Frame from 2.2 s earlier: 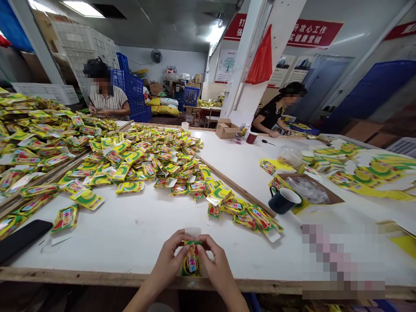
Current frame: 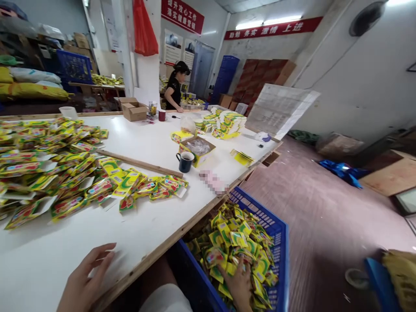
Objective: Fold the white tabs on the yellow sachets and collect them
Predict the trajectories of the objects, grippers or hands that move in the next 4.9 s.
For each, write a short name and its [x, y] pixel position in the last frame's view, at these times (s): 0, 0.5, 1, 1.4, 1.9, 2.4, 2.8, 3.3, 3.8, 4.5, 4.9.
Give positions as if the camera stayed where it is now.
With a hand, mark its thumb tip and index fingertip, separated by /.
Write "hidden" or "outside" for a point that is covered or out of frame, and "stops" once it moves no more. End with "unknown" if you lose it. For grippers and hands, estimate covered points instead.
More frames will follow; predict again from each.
yellow sachet: hidden hidden hidden [131, 183] [109, 208] [92, 250] [102, 269] [104, 268] [102, 271] [103, 271] hidden
right hand: [221, 260]/[243, 256] [230, 210]/[234, 205] [235, 230]/[235, 230] [202, 209]/[200, 206] [114, 216]/[114, 201] [99, 258]/[98, 238] [107, 251]/[114, 233] [109, 243]/[108, 247] [107, 247]/[104, 248] [109, 247]/[107, 251] [192, 197]/[194, 193]

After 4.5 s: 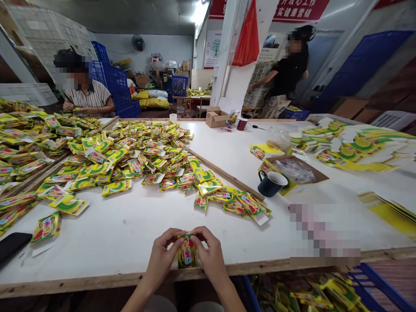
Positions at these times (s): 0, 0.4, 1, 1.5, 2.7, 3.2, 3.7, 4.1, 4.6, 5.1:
yellow sachet: [209, 186] [209, 186] [211, 197] [183, 242] [180, 252] [181, 252] hidden hidden hidden hidden
yellow sachet: [201, 202] [201, 202] [201, 202] [201, 202] [201, 202] [201, 202] [201, 202] [201, 202] [184, 246] [178, 251]
left hand: [185, 239]/[189, 236] [185, 235]/[187, 233] [185, 237]/[183, 219] [183, 240]/[182, 229] [180, 235]/[182, 231] [182, 238]/[185, 235] [183, 242]/[186, 239] [179, 241]/[182, 238] [181, 246]/[177, 223] [172, 236]/[175, 235]
right hand: [193, 235]/[190, 236] [291, 237]/[290, 232] [206, 198]/[209, 208] [192, 235]/[193, 226] [186, 232]/[183, 233] [184, 236]/[182, 236] unknown

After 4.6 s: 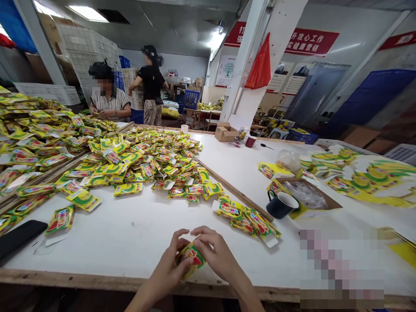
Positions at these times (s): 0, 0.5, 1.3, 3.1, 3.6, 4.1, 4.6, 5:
yellow sachet: [192, 257] [184, 261] [184, 263] hidden hidden hidden hidden hidden
bunch of yellow sachets: [153, 166] [153, 166] [153, 166] [153, 166] [156, 162] [155, 173] [164, 194] [172, 209]
left hand: [191, 256]/[188, 232] [182, 245]/[185, 244] [185, 240]/[186, 242] [161, 215]/[164, 210] [119, 148]/[114, 146] [126, 150]/[121, 151] [141, 169]/[140, 165] [151, 179]/[150, 171]
right hand: [198, 237]/[194, 246] [191, 244]/[189, 245] [191, 239]/[189, 242] unknown

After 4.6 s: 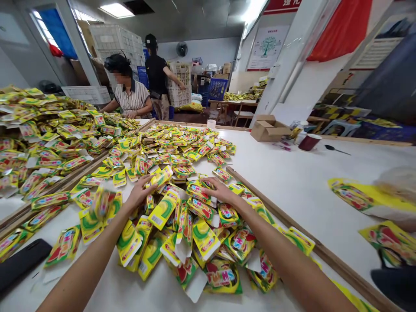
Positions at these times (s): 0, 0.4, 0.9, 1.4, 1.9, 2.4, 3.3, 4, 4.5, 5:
bunch of yellow sachets: [185, 225] [198, 269] [204, 290] stops
left hand: [156, 183]/[156, 176] [168, 206]/[166, 192] outside outside outside outside outside outside outside outside
right hand: [202, 189]/[201, 180] [231, 223]/[228, 206] outside outside outside outside outside outside outside unknown

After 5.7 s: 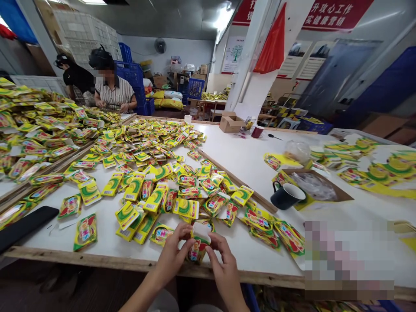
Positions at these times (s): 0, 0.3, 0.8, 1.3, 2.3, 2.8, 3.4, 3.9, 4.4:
yellow sachet: [162, 234] [162, 234] [162, 234] [162, 234] [162, 234] [162, 234] [175, 234] [166, 241] [165, 242]
left hand: [192, 239]/[195, 230] [188, 239]/[192, 235] [187, 241]/[192, 235] [191, 238]/[194, 233] [190, 234]/[193, 234] [184, 245]/[190, 233] [178, 246]/[170, 222] [171, 236]/[164, 222] [170, 232]/[172, 224]
right hand: [208, 245]/[206, 236] [203, 237]/[197, 235] [200, 237]/[195, 234] [200, 237]/[195, 235] [200, 232]/[196, 235] [209, 247]/[203, 239] [197, 253]/[197, 242] [182, 238]/[180, 227] [182, 230]/[180, 224]

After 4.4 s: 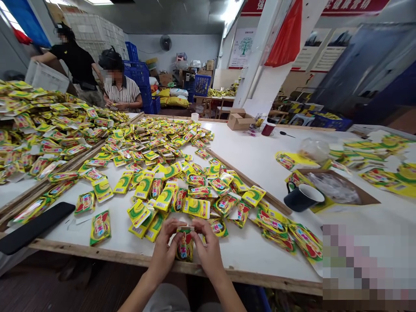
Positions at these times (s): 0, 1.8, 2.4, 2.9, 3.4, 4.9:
yellow sachet: [217, 228] [217, 228] [189, 246] [186, 248] [188, 247] hidden
left hand: [181, 232]/[183, 224] [201, 239]/[204, 241] [180, 230]/[179, 220] [186, 237]/[188, 234] [184, 237]/[187, 234] [197, 212]/[200, 198]
right hand: [194, 230]/[191, 224] [261, 282]/[253, 275] [199, 235]/[200, 229] [196, 235]/[192, 231] [194, 235]/[190, 233] [263, 276]/[259, 274]

